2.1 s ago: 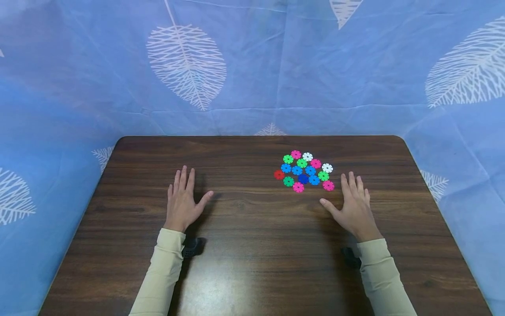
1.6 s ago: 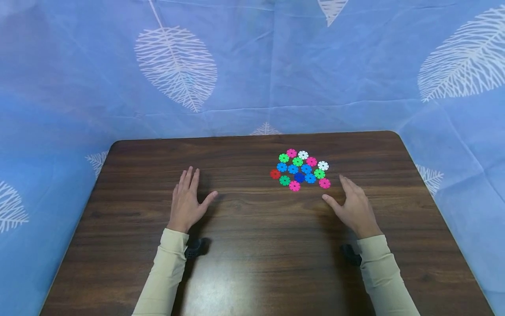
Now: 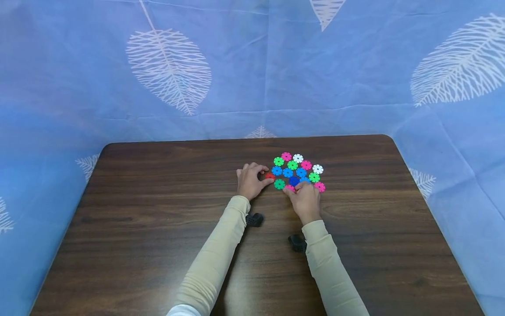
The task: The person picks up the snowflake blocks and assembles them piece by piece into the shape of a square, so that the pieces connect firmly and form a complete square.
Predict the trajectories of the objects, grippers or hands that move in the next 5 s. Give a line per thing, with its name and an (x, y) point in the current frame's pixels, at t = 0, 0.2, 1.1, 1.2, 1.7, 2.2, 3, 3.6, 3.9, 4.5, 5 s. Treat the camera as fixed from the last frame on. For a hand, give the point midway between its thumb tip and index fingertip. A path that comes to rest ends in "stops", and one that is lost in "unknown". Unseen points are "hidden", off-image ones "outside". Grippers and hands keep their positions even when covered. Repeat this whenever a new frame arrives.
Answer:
red snowflake block: (270, 177) (267, 176) (260, 179) (257, 182) (244, 193) (252, 208) (251, 213) (250, 220) (248, 225) (239, 222) (237, 220)
pink snowflake block: (290, 189) (290, 189) (293, 191) (295, 191) (289, 200) (269, 209) (263, 214) (261, 219) (258, 224) (248, 220) (245, 217)
left hand: (277, 175) (276, 176) (269, 180) (265, 183) (254, 195) (260, 210) (261, 216) (260, 221) (262, 223) (259, 220) (256, 218)
right hand: (296, 189) (297, 189) (298, 191) (300, 191) (298, 196) (278, 205) (271, 210) (268, 214) (266, 218) (270, 209) (283, 183)

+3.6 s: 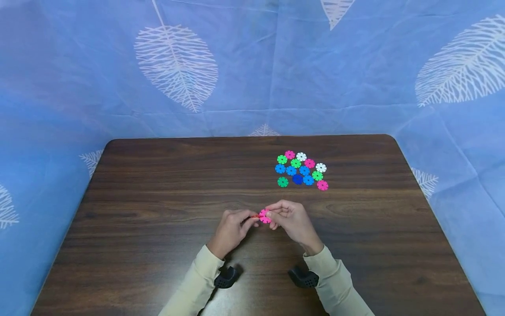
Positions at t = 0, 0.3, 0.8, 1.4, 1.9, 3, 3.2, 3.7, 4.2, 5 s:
red snowflake block: (255, 217) (253, 223) (244, 219) (242, 217) (238, 214) (240, 212) (241, 212) hidden hidden hidden
pink snowflake block: (265, 216) (263, 221) (253, 217) (250, 214) (245, 213) (248, 209) (249, 209) (251, 213) (253, 215) (252, 218)
dark green snowflake block: (282, 182) (282, 182) (282, 182) (282, 182) (283, 181) (274, 202) (269, 206) (264, 211) (265, 213) (263, 216)
left hand: (265, 219) (267, 220) (264, 218) (261, 215) (256, 213) (259, 209) (260, 209) (263, 213) (265, 216) (268, 217)
right hand: (273, 212) (270, 216) (275, 207) (287, 182) (288, 179) (283, 200) (278, 206) (272, 211) (272, 214) (270, 217)

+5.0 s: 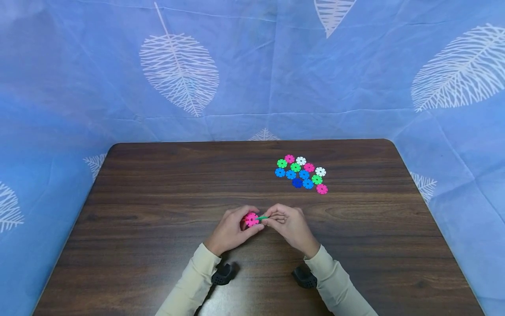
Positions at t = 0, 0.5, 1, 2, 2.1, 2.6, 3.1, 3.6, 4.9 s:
pink snowflake block: (252, 219) (247, 218) (245, 218) (240, 216) (240, 216) (241, 214) (245, 215) stops
dark green snowflake block: (263, 218) (259, 217) (257, 217) (252, 214) (252, 214) (253, 213) (257, 215) (259, 218) (260, 220)
pink snowflake block: (322, 189) (322, 189) (322, 189) (326, 189) (325, 191) (307, 203) (280, 211) (271, 215) (269, 218)
left hand: (267, 219) (263, 220) (261, 220) (256, 218) (256, 218) (256, 216) (261, 218) (265, 221) (266, 222)
right hand: (269, 219) (301, 205) (335, 190) (333, 189) (334, 190) (316, 199) (289, 208) (279, 212) (278, 214)

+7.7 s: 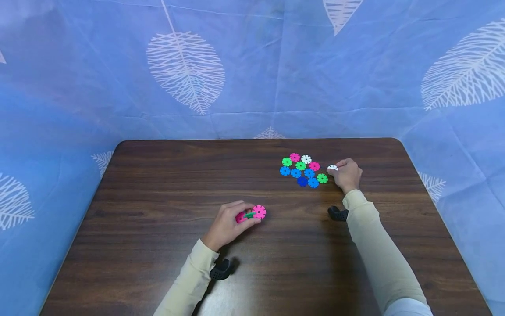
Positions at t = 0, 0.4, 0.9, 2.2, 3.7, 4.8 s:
pink snowflake block: (241, 217) (243, 218) (245, 217) (247, 222) (253, 227) hidden
dark green snowflake block: (250, 215) (252, 216) (254, 216) (256, 222) (260, 225) (238, 219)
pink snowflake block: (260, 212) (261, 213) (263, 212) (266, 219) (270, 221) (239, 210)
white snowflake block: (333, 168) (334, 179) (301, 199) (276, 215) (278, 217) (237, 200)
left hand: (264, 217) (266, 217) (267, 217) (271, 222) (277, 221) (246, 203)
right hand: (339, 168) (342, 176) (309, 198) (285, 215) (286, 216) (331, 176)

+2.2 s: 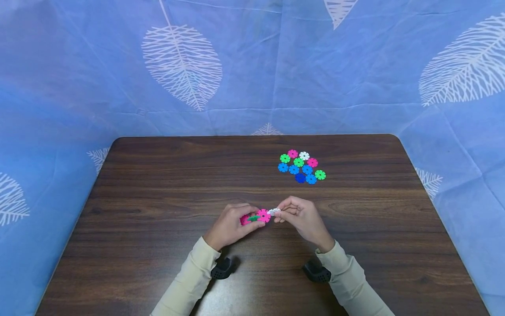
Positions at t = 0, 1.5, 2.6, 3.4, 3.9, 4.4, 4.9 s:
dark green snowflake block: (254, 219) (258, 221) (236, 216) (233, 214) (233, 216) (236, 218) (241, 223)
pink snowflake block: (264, 216) (268, 218) (237, 207) (234, 205) (232, 207) (235, 209) (240, 213)
white snowflake block: (274, 212) (276, 214) (235, 197) (230, 195) (232, 197) (233, 199) (238, 203)
light green snowflake block: (320, 175) (320, 175) (320, 175) (325, 174) (325, 179) (288, 193) (259, 204)
left hand: (269, 219) (275, 217) (244, 200) (239, 199) (238, 199) (239, 200) (245, 204)
right hand: (283, 212) (283, 212) (329, 173) (332, 174) (333, 179) (296, 194) (268, 207)

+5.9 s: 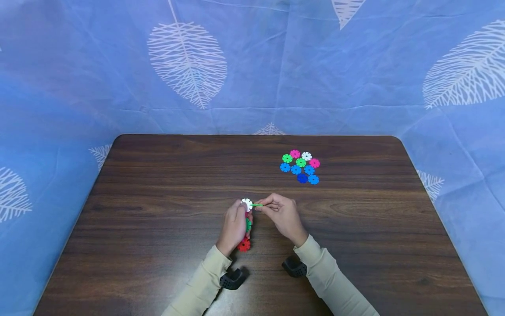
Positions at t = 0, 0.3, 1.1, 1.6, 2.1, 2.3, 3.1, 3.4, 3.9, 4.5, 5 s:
red snowflake block: (245, 245) (245, 247) (244, 244) (243, 240) (241, 238) (240, 238) (239, 236) (239, 238) (239, 237) (244, 241) (246, 243)
dark green snowflake block: (249, 226) (249, 226) (249, 224) (246, 221) (242, 219) (241, 219) (240, 217) (240, 218) (241, 218) (246, 220) (250, 222)
white snowflake block: (246, 205) (246, 206) (246, 202) (241, 200) (234, 199) (232, 199) (230, 198) (231, 199) (233, 198) (239, 201) (243, 203)
light green snowflake block: (258, 205) (258, 206) (258, 205) (254, 201) (246, 197) (245, 198) (242, 197) (245, 198) (245, 198) (252, 201) (257, 203)
light blue snowflake block: (313, 179) (313, 179) (313, 179) (313, 179) (313, 179) (314, 179) (316, 179) (319, 181) (315, 187) (291, 201) (268, 203)
left hand: (252, 209) (253, 210) (258, 204) (254, 200) (245, 197) (244, 197) (242, 193) (244, 195) (245, 194) (252, 198) (256, 199)
right hand: (264, 207) (264, 208) (263, 206) (274, 201) (316, 181) (321, 178) (324, 179) (327, 180) (323, 184) (299, 198) (275, 200)

